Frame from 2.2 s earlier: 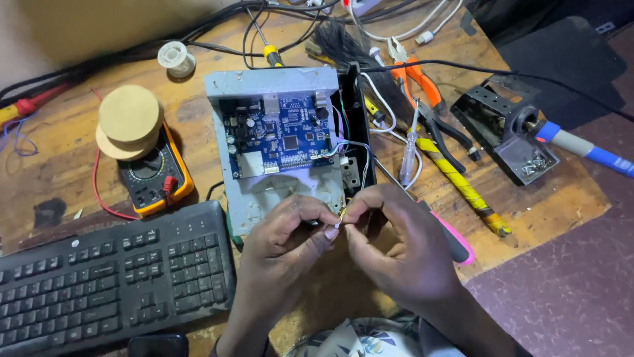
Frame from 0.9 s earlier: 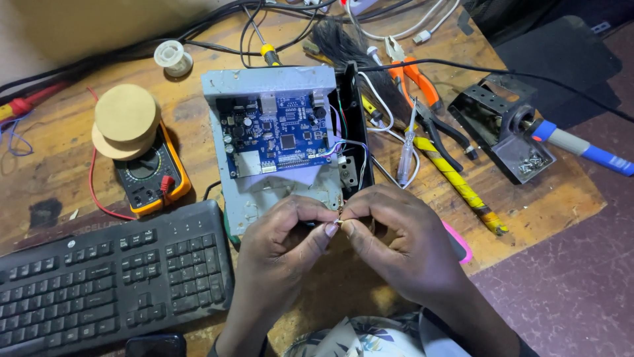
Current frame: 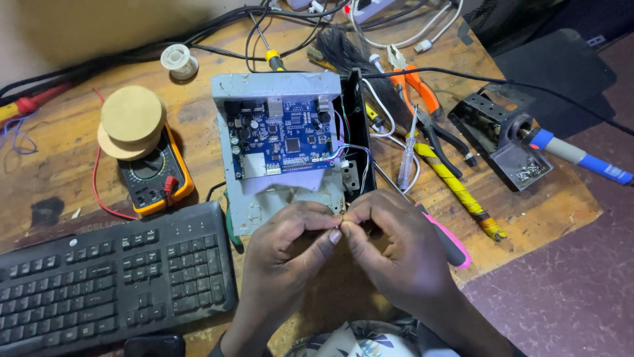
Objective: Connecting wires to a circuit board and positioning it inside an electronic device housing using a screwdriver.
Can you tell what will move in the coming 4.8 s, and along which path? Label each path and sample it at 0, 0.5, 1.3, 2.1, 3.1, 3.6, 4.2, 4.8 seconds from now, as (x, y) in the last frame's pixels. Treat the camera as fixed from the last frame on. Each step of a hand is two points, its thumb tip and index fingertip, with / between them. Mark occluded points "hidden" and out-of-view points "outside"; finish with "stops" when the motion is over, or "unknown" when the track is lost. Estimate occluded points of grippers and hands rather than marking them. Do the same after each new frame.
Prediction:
blue circuit board on metal bracket: (282, 149) (282, 149) (277, 151) (290, 153) (300, 158) (300, 156) (301, 159) (304, 159)
multicolored wires with small white connector: (341, 223) (341, 227) (331, 181) (326, 159) (333, 163) (332, 163) (345, 181) (338, 163)
left hand: (339, 234)/(341, 225) (337, 235)/(340, 229) (253, 183)/(248, 159) (268, 206)/(251, 171) (280, 219)/(277, 182) (280, 217)/(279, 178) (279, 215)/(277, 178) (286, 221)/(284, 178)
right hand: (346, 224)/(346, 230) (345, 231)/(347, 231) (337, 184)/(335, 180) (335, 169)/(335, 164) (345, 170)/(343, 166) (343, 168)/(341, 164) (351, 187)/(344, 179) (348, 173)/(343, 156)

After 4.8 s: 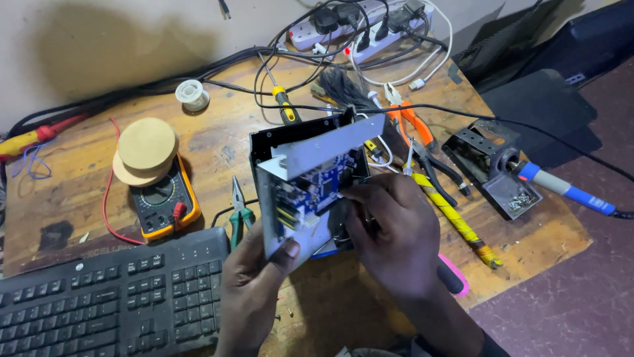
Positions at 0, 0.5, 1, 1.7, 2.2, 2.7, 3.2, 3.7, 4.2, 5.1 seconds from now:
left hand: (293, 248)/(291, 208) (308, 259)/(300, 210) (306, 259)/(293, 203) (308, 259)/(302, 208) (312, 263)/(307, 208) (312, 262)/(305, 206) (311, 262)/(306, 205) (309, 261)/(304, 203) (311, 263)/(302, 203) (305, 247)/(308, 190)
right hand: (351, 204)/(346, 189) (361, 212)/(355, 203) (356, 199)/(354, 192) (351, 198)/(349, 193) (350, 198)/(350, 192) (350, 200)/(349, 195) (355, 198)/(347, 190) (354, 199)/(351, 195) (357, 200)/(348, 193) (353, 198)/(345, 187)

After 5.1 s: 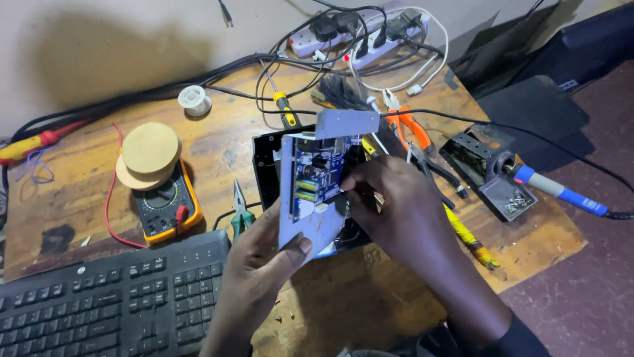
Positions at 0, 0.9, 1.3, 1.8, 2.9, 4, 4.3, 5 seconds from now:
blue circuit board on metal bracket: (317, 183) (316, 182) (317, 183) (311, 186) (313, 187) (319, 190) (323, 192) (331, 200)
multicolored wires with small white connector: (342, 190) (338, 193) (337, 193) (347, 196) (344, 196) (345, 198) (347, 200) (355, 205)
left hand: (308, 243)/(309, 189) (304, 237)/(303, 184) (305, 241)/(307, 191) (293, 240)/(293, 192) (295, 245)/(294, 196) (305, 251)/(305, 199) (307, 255)/(307, 207) (311, 257)/(309, 207)
right hand: (353, 198)/(346, 187) (349, 196)/(344, 190) (347, 199)/(344, 191) (363, 203)/(354, 202) (352, 202)/(352, 195) (355, 208)/(355, 201) (358, 208)/(356, 204) (365, 212)/(362, 214)

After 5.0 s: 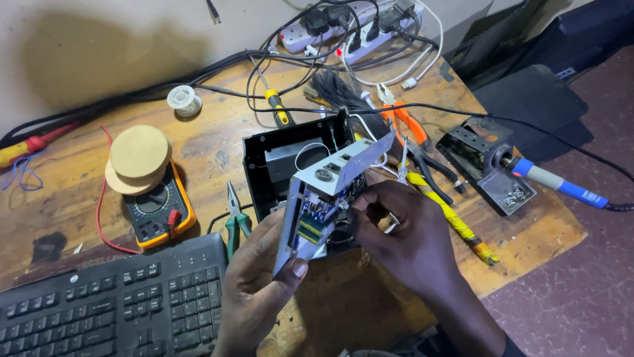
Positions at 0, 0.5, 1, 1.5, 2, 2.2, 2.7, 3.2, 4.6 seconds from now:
blue circuit board on metal bracket: (322, 203) (324, 205) (343, 211) (327, 206) (305, 184) (302, 183) (300, 181) (301, 181) (225, 214)
multicolored wires with small white connector: (349, 205) (348, 208) (347, 204) (346, 200) (345, 195) (261, 235) stops
left hand: (303, 263)/(300, 210) (305, 269)/(301, 214) (322, 285)/(311, 226) (303, 267)/(311, 207) (282, 244)/(277, 190) (278, 239)/(271, 188) (272, 219)/(268, 189) (274, 212)/(274, 192) (221, 251)/(225, 246)
right hand: (359, 214)/(356, 216) (357, 215)/(355, 215) (355, 227)/(364, 225) (351, 213)/(354, 211) (364, 207)/(354, 196) (376, 230)/(356, 219) (370, 242)/(349, 225) (367, 241)/(349, 227) (322, 185)/(300, 171)

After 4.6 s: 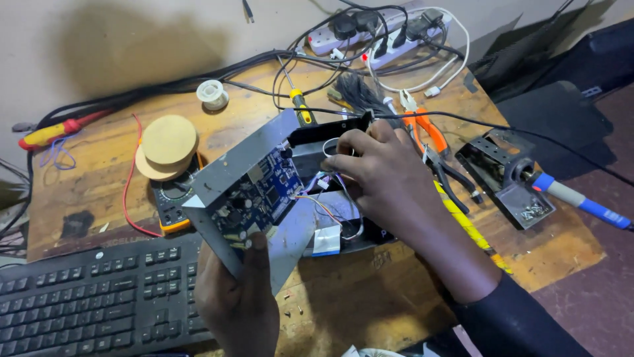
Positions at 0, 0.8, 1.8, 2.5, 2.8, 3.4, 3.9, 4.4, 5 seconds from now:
blue circuit board on metal bracket: (258, 203) (257, 200) (278, 194) (292, 192) (286, 191) (286, 189) (275, 184) (272, 177) (275, 195)
left hand: (252, 238)/(254, 234) (252, 233)/(252, 223) (261, 219)/(269, 197) (281, 215)/(287, 199) (278, 217)/(281, 199) (281, 215)/(278, 197) (273, 211)/(276, 193) (279, 206)/(271, 192) (274, 228)/(267, 207)
right hand: (346, 184)/(326, 169) (369, 210)/(344, 188) (408, 137)/(397, 128) (339, 200)/(337, 190) (347, 198)/(335, 191) (362, 188)/(349, 184) (371, 180)/(358, 177) (389, 134)/(386, 111) (369, 190)/(331, 168)

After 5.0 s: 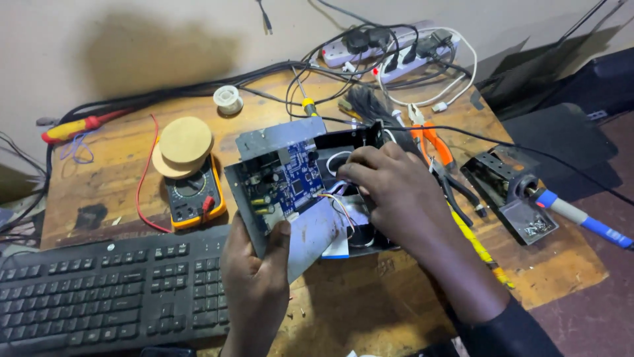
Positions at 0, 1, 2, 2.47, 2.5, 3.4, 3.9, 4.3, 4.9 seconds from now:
blue circuit board on metal bracket: (287, 193) (281, 197) (275, 196) (273, 197) (272, 197) (273, 197) (273, 196) (272, 196) (281, 197)
white ribbon cable with connector: (338, 159) (363, 167) (289, 217) (291, 219) (291, 219) (282, 222) (283, 220) (288, 220) (325, 221)
right hand: (375, 196)/(340, 173) (385, 175)/(377, 155) (301, 236)/(291, 218) (294, 239)/(289, 207) (294, 236)/(289, 208) (288, 223)/(275, 217) (302, 222)/(275, 214) (287, 219)/(284, 217) (439, 209)/(410, 197)

